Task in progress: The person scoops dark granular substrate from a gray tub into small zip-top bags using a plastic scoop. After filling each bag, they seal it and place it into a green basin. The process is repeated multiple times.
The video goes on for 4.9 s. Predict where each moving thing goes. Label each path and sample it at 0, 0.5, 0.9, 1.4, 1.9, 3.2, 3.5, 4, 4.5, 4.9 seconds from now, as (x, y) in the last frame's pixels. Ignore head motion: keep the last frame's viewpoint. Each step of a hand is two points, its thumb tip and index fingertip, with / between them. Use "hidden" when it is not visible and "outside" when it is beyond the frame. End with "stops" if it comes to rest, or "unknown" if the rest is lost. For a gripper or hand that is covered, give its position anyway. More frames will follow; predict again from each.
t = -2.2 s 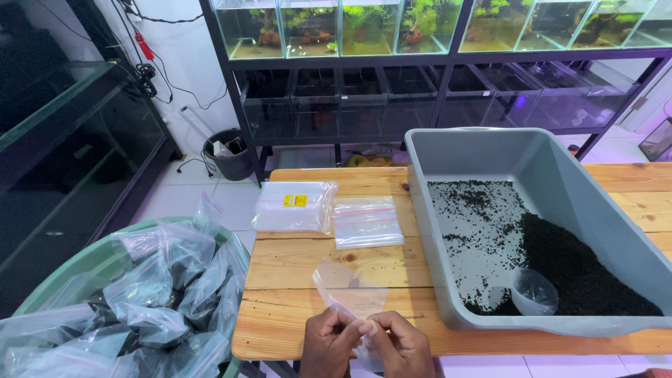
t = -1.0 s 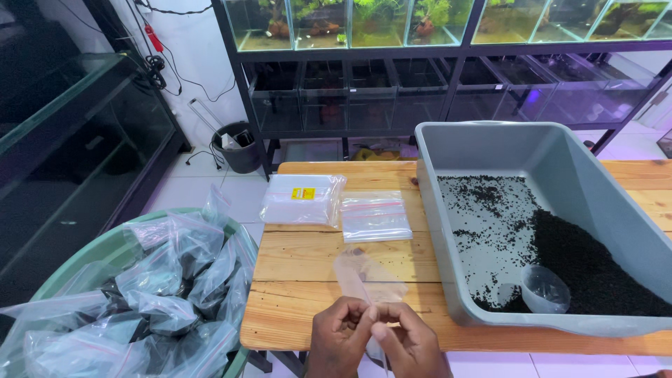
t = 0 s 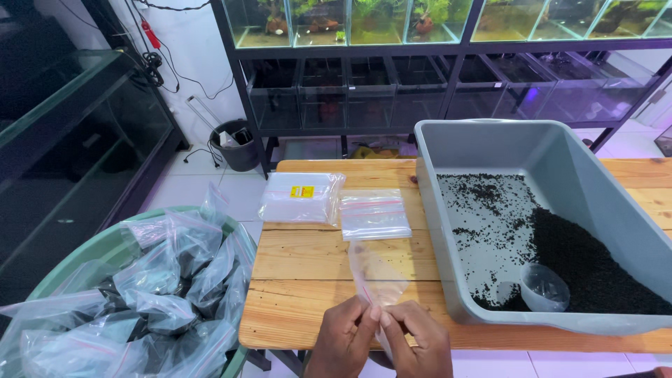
clear zip-top bag: (374, 283) (371, 282) (428, 281) (481, 257) (453, 239) (444, 275) stops
gray plastic tub: (528, 219) (528, 219) (528, 219) (528, 219) (528, 219) (559, 222) (566, 214) (547, 202) (537, 181) (548, 172)
left hand: (377, 309)/(369, 329) (373, 299)/(363, 302) (390, 282)/(389, 269) (420, 256)/(417, 257) (406, 226)/(390, 208) (472, 300)/(479, 279) (493, 343)/(460, 320) (464, 303)/(468, 291) (460, 300)/(463, 287) (457, 299)/(460, 287)
right hand: (384, 315)/(377, 322) (396, 302)/(391, 309) (435, 262)/(422, 239) (521, 248)/(520, 245) (500, 281)/(515, 296) (485, 321)/(489, 325) (492, 328)/(500, 334) (492, 329)/(503, 326) (491, 325)/(496, 325) (485, 322)/(492, 315)

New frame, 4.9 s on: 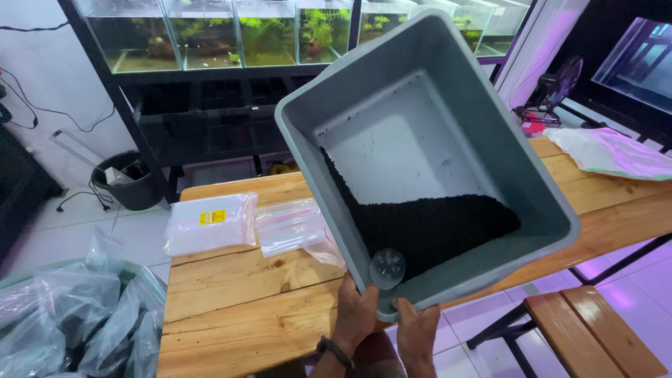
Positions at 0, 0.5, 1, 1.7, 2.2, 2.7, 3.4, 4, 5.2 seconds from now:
clear zip-top bag: (324, 246) (324, 246) (324, 246) (324, 246) (324, 246) (324, 246) (335, 210) (341, 206) (331, 224)
gray plastic tub: (420, 166) (419, 166) (420, 152) (420, 158) (429, 201) (425, 208) stops
left hand: (372, 286)/(373, 274) (373, 289)/(373, 279) (372, 275)/(370, 261) (365, 262)/(368, 239) (380, 269)/(381, 270) (382, 257)/(384, 259) (347, 237)/(337, 233) (300, 234)/(302, 229) (325, 218)/(310, 198)
right hand: (398, 300)/(403, 292) (400, 302)/(402, 292) (396, 289)/(408, 286) (385, 280)/(394, 273) (405, 284)/(418, 269) (410, 277)/(417, 270) (370, 194)/(385, 176) (367, 187)/(371, 190) (339, 212)/(334, 208)

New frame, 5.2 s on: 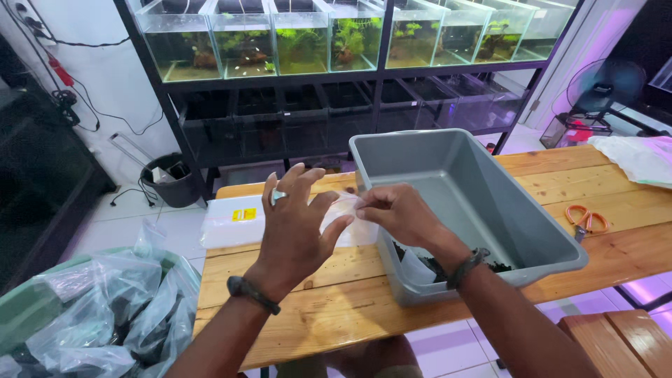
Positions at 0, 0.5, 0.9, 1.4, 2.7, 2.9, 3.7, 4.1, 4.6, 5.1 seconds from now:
clear zip-top bag: (349, 217) (344, 217) (354, 213) (372, 193) (429, 191) (433, 203) (429, 207) (428, 209) (427, 210) (423, 203)
clear plastic scoop cup: (416, 269) (416, 269) (416, 269) (416, 269) (417, 272) (418, 270) (467, 264) (422, 285) (431, 274) (444, 251)
left hand: (348, 217)/(334, 197) (341, 225)/(341, 198) (319, 217)/(325, 220) (340, 212)/(347, 207) (413, 203)/(412, 199) (417, 201)/(414, 201) (414, 204)/(409, 204) stops
right hand: (362, 212)/(357, 209) (372, 214)/(367, 214) (386, 190)/(383, 177) (377, 203)/(377, 166) (414, 260)/(417, 261) (421, 257)/(419, 254) (486, 258)/(467, 249) (433, 270)/(422, 264) (438, 261)/(436, 259) (449, 244)/(444, 230)

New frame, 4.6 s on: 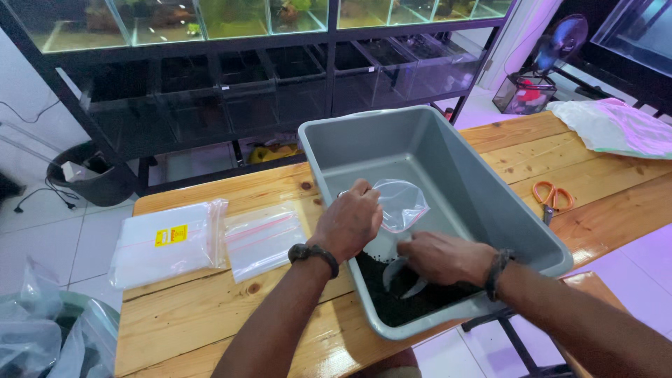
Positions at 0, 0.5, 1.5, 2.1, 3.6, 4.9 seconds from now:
clear zip-top bag: (397, 209) (393, 202) (394, 201) (394, 199) (390, 198) (388, 198)
clear plastic scoop cup: (404, 277) (417, 251) (430, 239) (418, 192) (391, 285) (408, 190)
left hand: (380, 207)/(374, 205) (378, 207)/(371, 204) (379, 211)/(370, 208) (394, 228)/(384, 205) (380, 215)/(373, 213) (383, 216)/(374, 214)
right hand: (411, 262)/(408, 259) (421, 240)/(415, 225) (429, 222)/(409, 220) (402, 173)/(428, 181) (400, 280)/(394, 270) (405, 164)/(421, 178)

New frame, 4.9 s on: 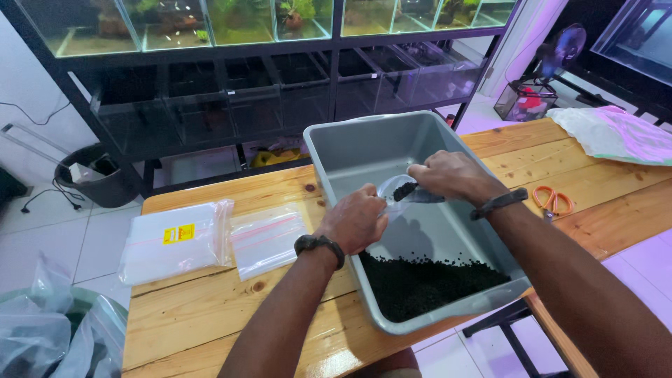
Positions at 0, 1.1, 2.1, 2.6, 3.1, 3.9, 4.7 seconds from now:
clear plastic scoop cup: (413, 191) (425, 259) (412, 272) (426, 195) (399, 192) (451, 248) (435, 251)
right hand: (409, 166)/(425, 180) (431, 252)/(426, 237) (414, 265)/(398, 261) (412, 168)/(435, 192) (392, 172)/(417, 170) (465, 244)/(451, 228) (436, 247)/(418, 244)

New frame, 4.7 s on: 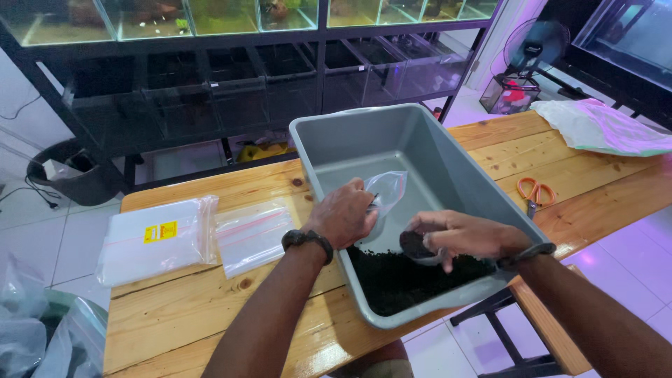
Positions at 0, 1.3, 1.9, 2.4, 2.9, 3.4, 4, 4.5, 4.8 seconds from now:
clear plastic scoop cup: (422, 245) (389, 187) (433, 239) (398, 266) (411, 244) (409, 196) (383, 191) (427, 221) (427, 236)
right hand: (423, 240)/(406, 237) (385, 159)/(410, 165) (449, 232)/(441, 213) (403, 267)/(392, 251) (413, 240)/(395, 235) (400, 167)/(413, 194) (381, 169)/(412, 180) (434, 213)/(437, 210) (439, 225)/(432, 223)

